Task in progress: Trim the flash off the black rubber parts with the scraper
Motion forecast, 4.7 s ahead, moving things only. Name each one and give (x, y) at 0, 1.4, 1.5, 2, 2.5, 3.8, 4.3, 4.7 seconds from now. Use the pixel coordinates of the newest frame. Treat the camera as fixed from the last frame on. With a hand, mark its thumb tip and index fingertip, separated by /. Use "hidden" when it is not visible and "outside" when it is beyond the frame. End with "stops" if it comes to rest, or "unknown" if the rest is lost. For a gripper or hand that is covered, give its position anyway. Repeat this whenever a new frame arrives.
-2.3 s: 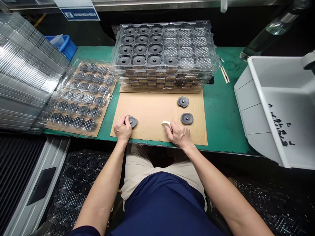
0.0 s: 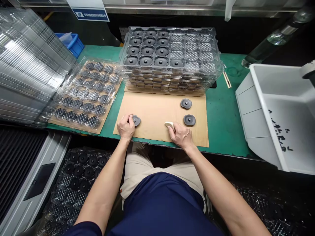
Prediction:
black oval rubber part: (135, 121) (136, 121) (136, 121) (134, 121) (132, 121) (182, 156) (176, 175) (171, 174)
cream-colored scraper: (170, 125) (170, 125) (170, 125) (169, 124) (167, 124) (214, 175) (202, 188) (191, 169)
left hand: (131, 116)/(134, 115) (131, 116)/(134, 115) (131, 116)/(134, 115) (130, 116)/(132, 115) (128, 116)/(132, 115) (184, 163)/(177, 140) (167, 166)/(173, 154) (163, 164)/(171, 156)
right hand: (170, 127)/(174, 130) (170, 127)/(174, 131) (169, 127)/(174, 131) (169, 126)/(172, 130) (168, 126)/(170, 128) (217, 179)/(225, 184) (209, 193)/(208, 201) (196, 182)/(194, 185)

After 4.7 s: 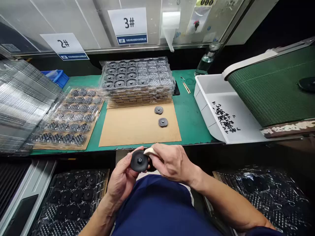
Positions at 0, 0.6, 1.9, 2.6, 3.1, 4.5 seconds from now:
black oval rubber part: (140, 161) (141, 165) (116, 151) (113, 163) (92, 156) (111, 152)
cream-colored scraper: (151, 153) (140, 156) (119, 146) (104, 159) (95, 162) (115, 177)
left hand: (131, 153)/(140, 149) (135, 151)/(142, 157) (104, 152)/(111, 141) (101, 153)/(114, 151) (86, 168)/(79, 150) (96, 153)/(106, 142)
right hand: (153, 160)/(155, 164) (147, 157)/(148, 158) (123, 149)/(127, 152) (112, 158)/(109, 155) (97, 165)/(104, 167) (116, 185)/(115, 181)

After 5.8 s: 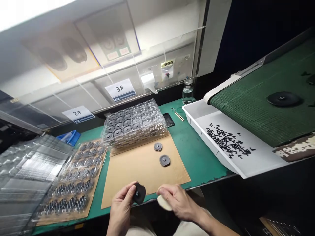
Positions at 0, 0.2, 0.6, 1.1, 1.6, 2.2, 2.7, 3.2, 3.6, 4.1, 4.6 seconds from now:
black oval rubber part: (138, 193) (129, 158) (133, 120) stops
black oval rubber part: (165, 161) (165, 161) (165, 161) (165, 161) (166, 160) (177, 228) outside outside outside outside outside
cream-colored scraper: (164, 202) (185, 167) (187, 165) (187, 167) (187, 167) (189, 235) outside outside outside outside outside
left hand: (136, 186)/(137, 183) (129, 152)/(127, 149) (136, 114)/(135, 114) (138, 124)/(139, 122) (173, 164)/(168, 154) outside/(175, 210) outside/(128, 230) outside outside outside outside
right hand: (160, 189)/(161, 200) (185, 166)/(181, 162) (187, 165)/(184, 161) (188, 166)/(184, 162) (189, 168)/(184, 164) (180, 214)/(181, 228) outside outside outside/(132, 235) outside outside

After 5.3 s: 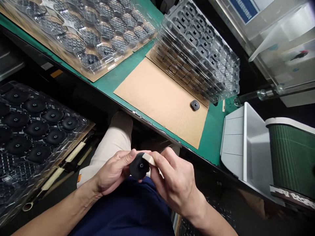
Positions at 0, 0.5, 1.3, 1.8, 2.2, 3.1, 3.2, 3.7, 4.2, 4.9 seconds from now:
black oval rubber part: (140, 166) (138, 157) (135, 151) (132, 144) (133, 144) (127, 144) (128, 143) (130, 151) (132, 142) (130, 143)
cream-colored scraper: (150, 159) (150, 156) (147, 154) (144, 150) (143, 141) (139, 146) (138, 151) (139, 147) (140, 150) (142, 143)
left hand: (137, 149)/(149, 152) (134, 142)/(146, 144) (130, 138)/(141, 139) (124, 135)/(135, 131) (125, 139)/(136, 127) (120, 142)/(128, 129) (121, 142)/(128, 128) (123, 141)/(136, 137) (128, 148)/(130, 128) (125, 145)/(130, 129)
right hand: (154, 167)/(148, 159) (154, 164)/(149, 160) (151, 157)/(148, 155) (147, 152)/(147, 156) (145, 147)/(141, 145) (144, 153)/(145, 157) (143, 154)/(145, 159) (142, 154)/(145, 155) (143, 150)/(148, 157) (146, 149)/(148, 153)

